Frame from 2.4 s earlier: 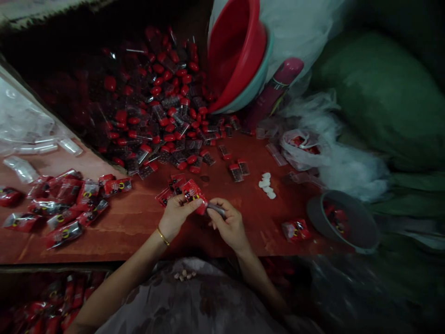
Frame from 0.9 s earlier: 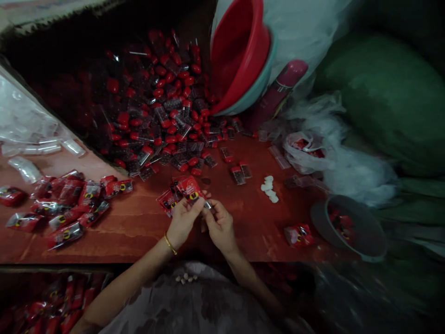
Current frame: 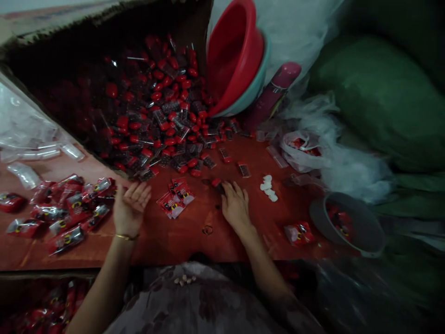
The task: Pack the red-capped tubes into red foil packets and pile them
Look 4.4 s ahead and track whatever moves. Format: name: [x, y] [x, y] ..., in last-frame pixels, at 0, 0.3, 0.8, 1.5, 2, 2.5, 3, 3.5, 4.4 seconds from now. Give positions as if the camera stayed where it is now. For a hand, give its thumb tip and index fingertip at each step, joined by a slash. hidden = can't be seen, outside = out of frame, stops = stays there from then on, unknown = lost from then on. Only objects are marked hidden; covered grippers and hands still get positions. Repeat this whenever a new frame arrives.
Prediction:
red foil packet: [184, 194] [184, 194] [193, 194] [197, 188] [193, 191] [191, 193] [190, 194] [197, 202] [186, 189]
red-capped tube: [219, 186] [212, 189] [216, 192] [216, 192] [216, 192] [215, 191] [219, 201] [209, 214] [200, 201]
left hand: [120, 185]/[139, 183] [189, 198]/[190, 192] [189, 197]/[193, 191] [187, 194]/[187, 194] [194, 193]/[193, 202] [188, 188]/[185, 194] [189, 187]/[187, 194] [196, 195]/[196, 198] unknown
right hand: [225, 194]/[222, 183] [214, 200]/[213, 191] [194, 199]/[197, 191] [207, 190]/[204, 201] [202, 196]/[199, 205] [216, 194]/[223, 185] [225, 204]/[219, 200] [216, 215]/[209, 214] [205, 208]/[205, 210]

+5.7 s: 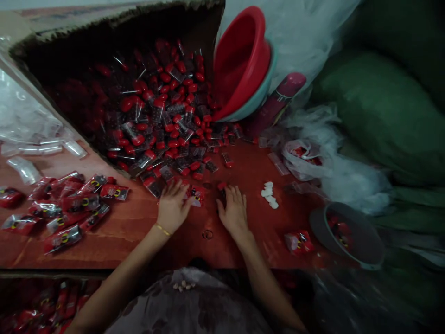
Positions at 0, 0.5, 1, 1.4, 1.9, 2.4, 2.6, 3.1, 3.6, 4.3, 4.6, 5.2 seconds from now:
red foil packet: [195, 196] [197, 193] [198, 189] [197, 196] [193, 195] [201, 198] [203, 201] [198, 195] [188, 193] [186, 192] [184, 194] [195, 199]
red-capped tube: [222, 192] [224, 195] [224, 195] [224, 195] [222, 195] [217, 222] [215, 221] [209, 211] [203, 205] [202, 207] [198, 210] [208, 221]
left hand: [190, 195]/[187, 187] [195, 198]/[198, 196] [195, 193]/[193, 188] [200, 198]/[195, 200] [192, 191]/[189, 195] [199, 194]/[193, 199] [202, 197]/[196, 202] [209, 204]/[203, 199] [205, 200]/[207, 198] [201, 206]/[205, 205] [198, 200]/[205, 202] [205, 213]/[214, 215]
right hand: [220, 199]/[223, 188] [209, 207]/[205, 202] [203, 194]/[199, 200] [203, 200]/[205, 213] [220, 200]/[223, 188] [228, 219]/[218, 219] [223, 216]/[214, 218] [218, 210]/[209, 207] [208, 212]/[204, 210] [201, 214]/[200, 215] [198, 218]/[197, 217] [209, 227]/[204, 225]

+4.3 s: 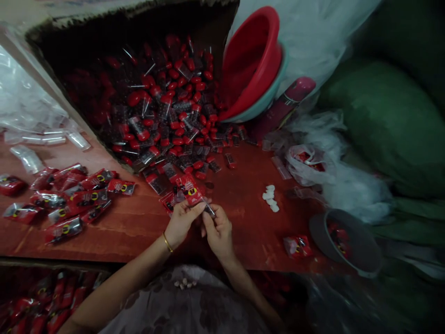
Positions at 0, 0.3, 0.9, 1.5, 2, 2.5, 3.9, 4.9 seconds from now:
red foil packet: [190, 190] [188, 192] [199, 197] [213, 230] [192, 216] [126, 199] stops
red-capped tube: [205, 206] [201, 209] [212, 220] [233, 254] hidden hidden hidden hidden
bunch of red-capped tubes: hidden hidden hidden hidden [199, 165] [180, 161] [224, 166] [224, 166]
left hand: [204, 204]/[208, 204] [202, 199]/[208, 201] [209, 212]/[217, 215] [234, 242]/[232, 235] [206, 222]/[206, 220] [90, 191]/[117, 180] [195, 197]/[198, 192] [200, 198]/[198, 198]
right hand: [204, 212]/[203, 213] [201, 216]/[199, 215] [212, 226]/[206, 224] [223, 252]/[220, 246] [205, 227]/[210, 236] [172, 170]/[174, 156] [210, 203]/[207, 198] [205, 198]/[200, 207]

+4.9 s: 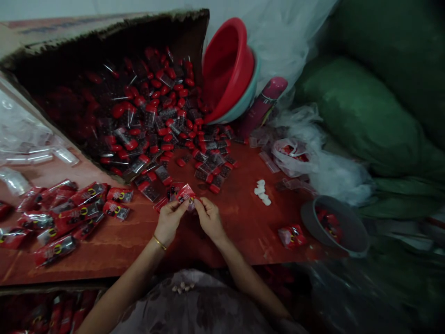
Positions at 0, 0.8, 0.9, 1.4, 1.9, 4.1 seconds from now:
red-capped tube: [218, 184] [214, 199] [215, 201] [207, 217] [206, 213] [204, 207]
left hand: [191, 201]/[190, 201] [185, 194]/[185, 197] [186, 195]/[186, 199] [192, 199]/[190, 202] [199, 205]/[195, 201] [191, 192]/[189, 202]
right hand: [197, 200]/[194, 209] [213, 203]/[215, 194] [212, 206]/[215, 197] [205, 223]/[205, 211] [204, 217]/[204, 207] [201, 212]/[205, 200]

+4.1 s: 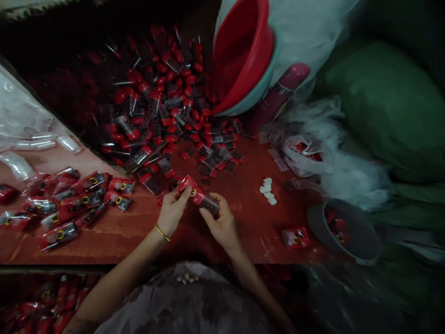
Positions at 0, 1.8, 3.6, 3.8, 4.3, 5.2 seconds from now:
red foil packet: [188, 187] hidden [198, 187] [200, 188] [195, 192] [87, 168]
red-capped tube: [206, 203] [205, 216] [204, 205] [204, 207] [205, 205] hidden
right hand: [202, 208]/[208, 196] [214, 212]/[208, 224] [212, 205]/[204, 214] [210, 204]/[205, 215] [202, 209]/[199, 216] [209, 187]/[212, 171]

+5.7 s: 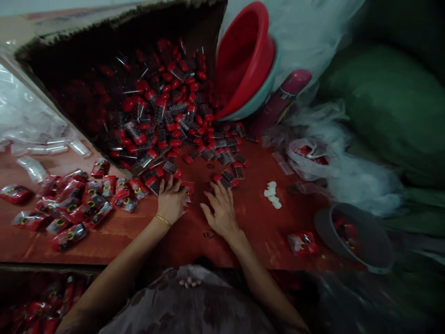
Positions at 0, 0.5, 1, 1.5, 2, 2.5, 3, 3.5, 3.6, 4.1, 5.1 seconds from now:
red foil packet: [187, 190] [187, 190] [187, 190] [189, 200] [187, 197] [189, 196] [201, 192] [201, 197] [201, 196] [199, 194] [205, 199]
red-capped tube: [220, 181] [220, 181] [220, 181] [220, 181] [220, 181] [220, 181] [220, 181] [220, 181] [220, 181] [224, 195] [236, 206]
left hand: [185, 193]/[188, 189] [190, 193]/[192, 190] [192, 189]/[194, 188] [184, 192]/[188, 184] [185, 196]/[187, 187] [193, 195]/[191, 197] [195, 190]/[196, 193] [203, 204]/[201, 203] [203, 203]/[201, 203] [198, 191]/[190, 197] [202, 192]/[199, 198]
right hand: [204, 203]/[203, 193] [202, 206]/[199, 201] [201, 206]/[198, 202] [189, 193]/[189, 187] [194, 199]/[193, 189] [195, 196]/[190, 194] [204, 199]/[199, 196] [206, 203]/[204, 215] [205, 203]/[201, 213] [226, 204]/[217, 194] [237, 215]/[238, 204]

